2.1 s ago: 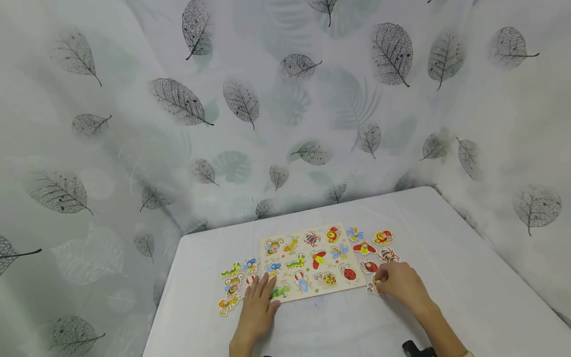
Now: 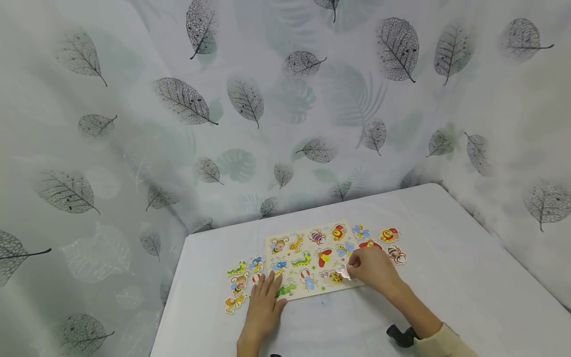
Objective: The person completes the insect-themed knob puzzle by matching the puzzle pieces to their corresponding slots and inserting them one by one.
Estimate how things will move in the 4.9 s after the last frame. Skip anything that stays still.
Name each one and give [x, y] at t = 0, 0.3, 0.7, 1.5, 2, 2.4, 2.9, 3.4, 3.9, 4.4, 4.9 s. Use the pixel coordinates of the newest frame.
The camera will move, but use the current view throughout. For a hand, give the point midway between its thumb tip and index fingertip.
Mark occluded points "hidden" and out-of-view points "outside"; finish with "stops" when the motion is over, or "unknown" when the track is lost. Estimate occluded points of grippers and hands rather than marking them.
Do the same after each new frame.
snail puzzle piece: [345, 272] [341, 271] [334, 271] [328, 277] stops
right hand: [353, 269] [348, 269] [342, 271] [335, 276] stops

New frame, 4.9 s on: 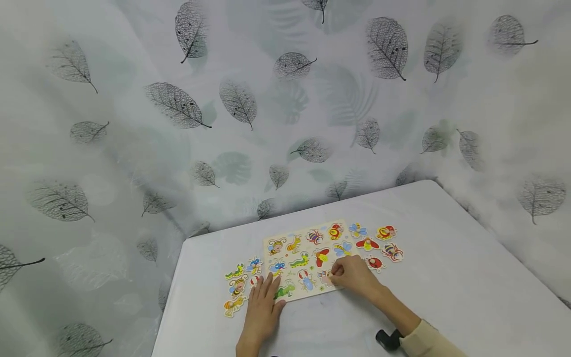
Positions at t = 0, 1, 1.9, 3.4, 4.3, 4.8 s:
striped spider puzzle piece: [393, 252] hidden [395, 250] [394, 251] [389, 246] [377, 243]
right hand: [335, 278] [374, 256] [396, 251] [395, 251] [390, 246] [377, 243]

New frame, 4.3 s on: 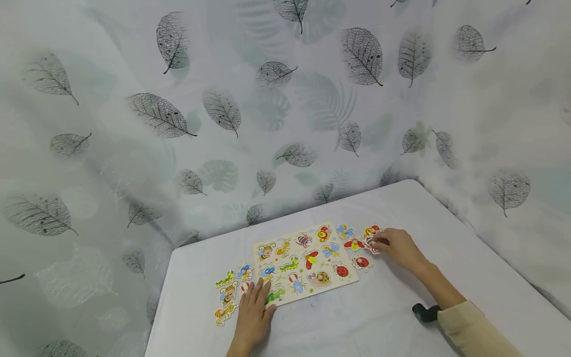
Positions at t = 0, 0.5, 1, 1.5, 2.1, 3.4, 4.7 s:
striped spider puzzle piece: [374, 245] [362, 243] [349, 240] [341, 238] [331, 238] [317, 240] [303, 241]
right hand: [375, 244] [362, 242] [350, 240] [341, 240] [334, 239] [318, 240] [303, 241]

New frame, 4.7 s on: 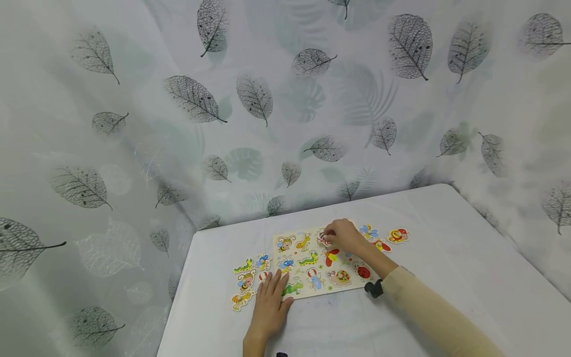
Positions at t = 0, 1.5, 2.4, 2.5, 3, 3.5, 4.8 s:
right hand: [326, 238] [324, 235] [329, 235] [333, 233] [347, 230] [364, 225] [374, 233]

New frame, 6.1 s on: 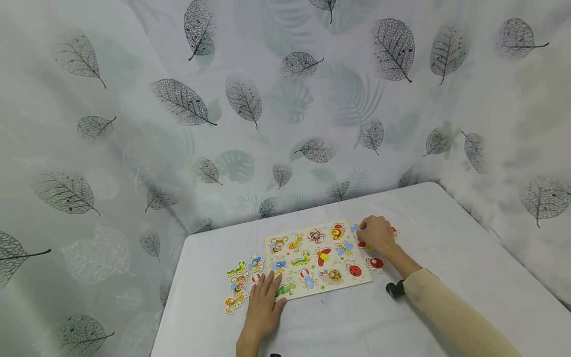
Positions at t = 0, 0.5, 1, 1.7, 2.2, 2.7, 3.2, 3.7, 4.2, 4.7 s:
blue dragonfly puzzle piece: [357, 230] [357, 227] [357, 228] [355, 228] [351, 231] [347, 235] [347, 237] [345, 240] [344, 244] [342, 247]
right hand: [363, 232] [364, 229] [363, 230] [361, 230] [357, 232] [354, 237] [353, 240] [352, 242] [351, 243] [348, 247]

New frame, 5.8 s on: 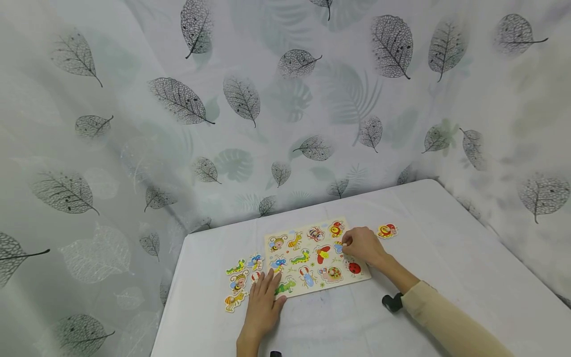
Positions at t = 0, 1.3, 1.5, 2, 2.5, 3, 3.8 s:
right hand: [347, 248] [347, 247] [347, 247] [355, 240] [380, 232] [389, 230] [391, 231]

